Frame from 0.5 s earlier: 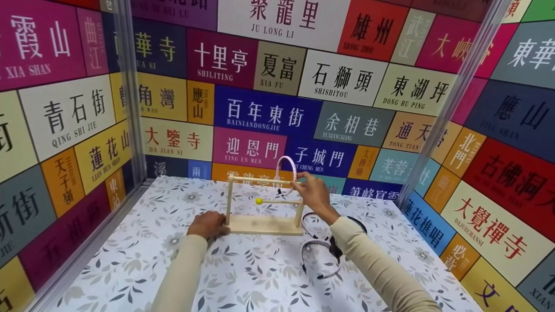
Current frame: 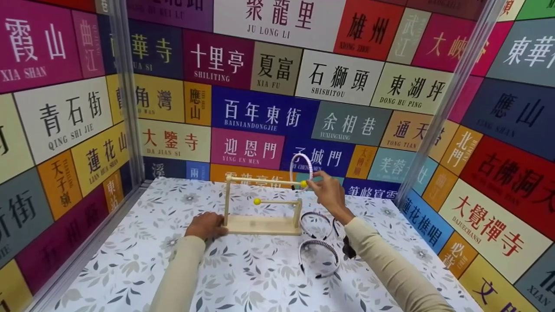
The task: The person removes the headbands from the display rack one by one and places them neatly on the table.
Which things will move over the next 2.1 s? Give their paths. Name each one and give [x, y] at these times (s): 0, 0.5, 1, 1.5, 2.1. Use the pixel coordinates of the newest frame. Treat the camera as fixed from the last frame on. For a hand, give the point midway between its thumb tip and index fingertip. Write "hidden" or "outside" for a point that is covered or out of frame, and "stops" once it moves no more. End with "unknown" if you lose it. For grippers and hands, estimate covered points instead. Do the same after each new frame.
pink and white striped headband: [302, 170] [323, 178] [342, 199] [353, 227] [358, 257]
right hand: [313, 174] [337, 182] [363, 196] [375, 221] [379, 248]

